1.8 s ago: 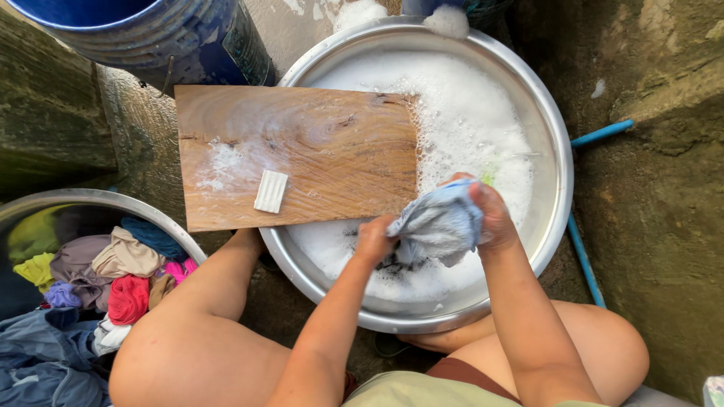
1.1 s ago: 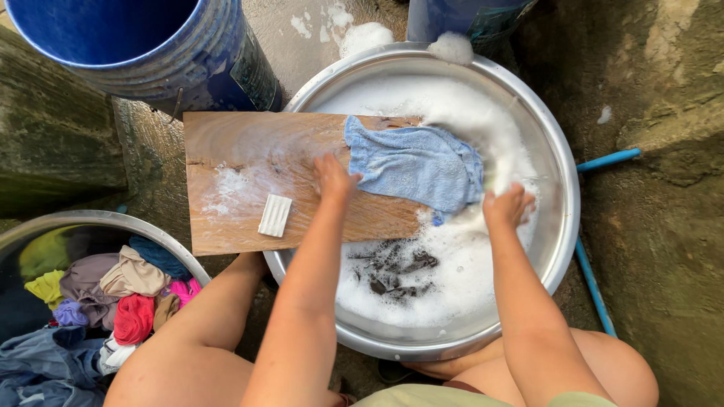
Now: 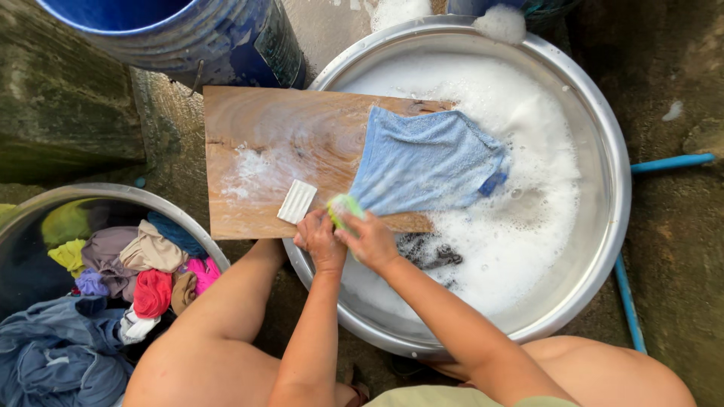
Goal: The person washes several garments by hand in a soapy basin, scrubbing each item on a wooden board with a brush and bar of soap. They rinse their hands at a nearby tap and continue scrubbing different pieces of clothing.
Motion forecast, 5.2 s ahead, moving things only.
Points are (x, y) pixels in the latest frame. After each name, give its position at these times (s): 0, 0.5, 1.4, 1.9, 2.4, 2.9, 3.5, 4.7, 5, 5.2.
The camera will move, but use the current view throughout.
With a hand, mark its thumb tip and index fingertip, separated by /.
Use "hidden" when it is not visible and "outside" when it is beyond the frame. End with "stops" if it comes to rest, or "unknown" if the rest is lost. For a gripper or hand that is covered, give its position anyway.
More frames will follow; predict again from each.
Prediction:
light blue cloth: (428, 161) (432, 164) (429, 165) (425, 165) (428, 162) (427, 159) (407, 173) (436, 155) (432, 162) (429, 177)
green scrub brush: (347, 215) (353, 217) (358, 225) (362, 223) (357, 209) (366, 165) (405, 108) (390, 188) (478, 155) (478, 186)
left hand: (347, 226)/(340, 220) (345, 229)/(339, 223) (349, 229)/(340, 224) (351, 228)/(341, 224) (344, 225)/(334, 217) (351, 227)/(339, 224) (350, 226)/(340, 225) (368, 174)/(353, 165) (372, 170)/(363, 168) (360, 185)/(359, 192)
right hand: (341, 236)/(344, 219) (363, 223)/(367, 213) (368, 230)/(372, 227) (368, 227)/(381, 225) (358, 233)/(357, 222) (367, 182)/(364, 172) (391, 119)/(395, 119) (383, 207)/(377, 187) (464, 167)/(470, 145) (464, 198)/(472, 178)

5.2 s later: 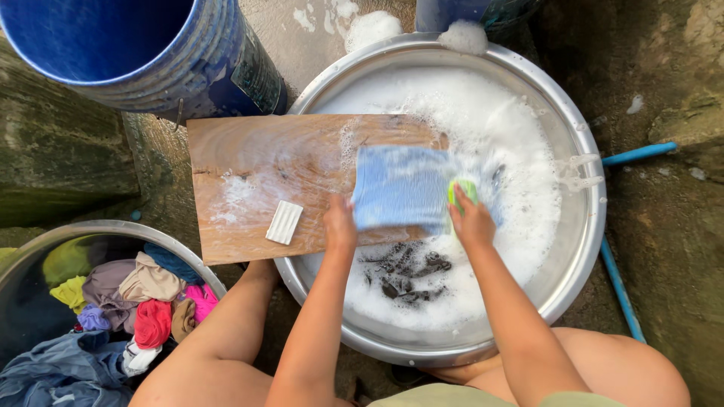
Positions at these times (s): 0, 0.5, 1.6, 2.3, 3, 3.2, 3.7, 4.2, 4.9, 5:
light blue cloth: (412, 189) (401, 217) (403, 210) (419, 205) (408, 201) (417, 200) (388, 219) (384, 221) (398, 216) (404, 211)
green scrub brush: (462, 193) (409, 186) (389, 154) (392, 186) (459, 177) (485, 205) (382, 203) (441, 161) (339, 244) (376, 206)
left hand: (346, 201)/(346, 208) (343, 251)/(339, 246) (343, 248)/(334, 247) (344, 248)/(333, 239) (375, 213)/(352, 188) (391, 184)/(374, 178) (319, 228)/(315, 230) (313, 235)/(311, 237) (312, 237)/(311, 241) (311, 240)/(310, 244)
right hand: (449, 206)/(455, 186) (400, 201)/(401, 202) (382, 171)/(389, 173) (390, 199)/(394, 200) (452, 167)/(461, 151) (487, 194)/(501, 182) (379, 213)/(377, 199) (429, 167)/(426, 180) (343, 271)/(336, 256) (374, 219)/(379, 223)

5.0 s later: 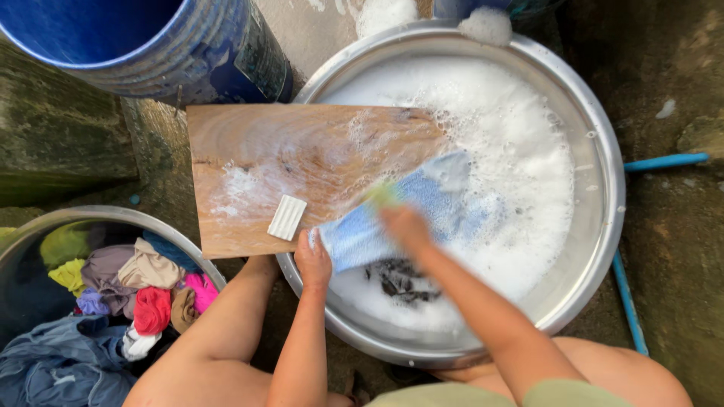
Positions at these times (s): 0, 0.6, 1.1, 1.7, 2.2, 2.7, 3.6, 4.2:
light blue cloth: (413, 203) (397, 199) (403, 185) (405, 196) (407, 196) (396, 192) (399, 173) (401, 177)
green scrub brush: (385, 197) (485, 150) (346, 235) (359, 235) (351, 240) (368, 215) (372, 204) (365, 231)
left hand: (317, 231)/(316, 235) (344, 220)/(338, 200) (327, 232)/(319, 223) (324, 231)/(319, 226) (324, 230)/(320, 225) (321, 225)/(318, 221) (333, 219)/(322, 215) (331, 220)/(323, 215)
right hand: (382, 210)/(387, 215) (479, 144)/(488, 138) (364, 244)/(363, 230) (367, 246)/(354, 230) (366, 251)/(356, 235) (369, 235)/(366, 224) (369, 216)/(365, 191) (367, 256)/(359, 236)

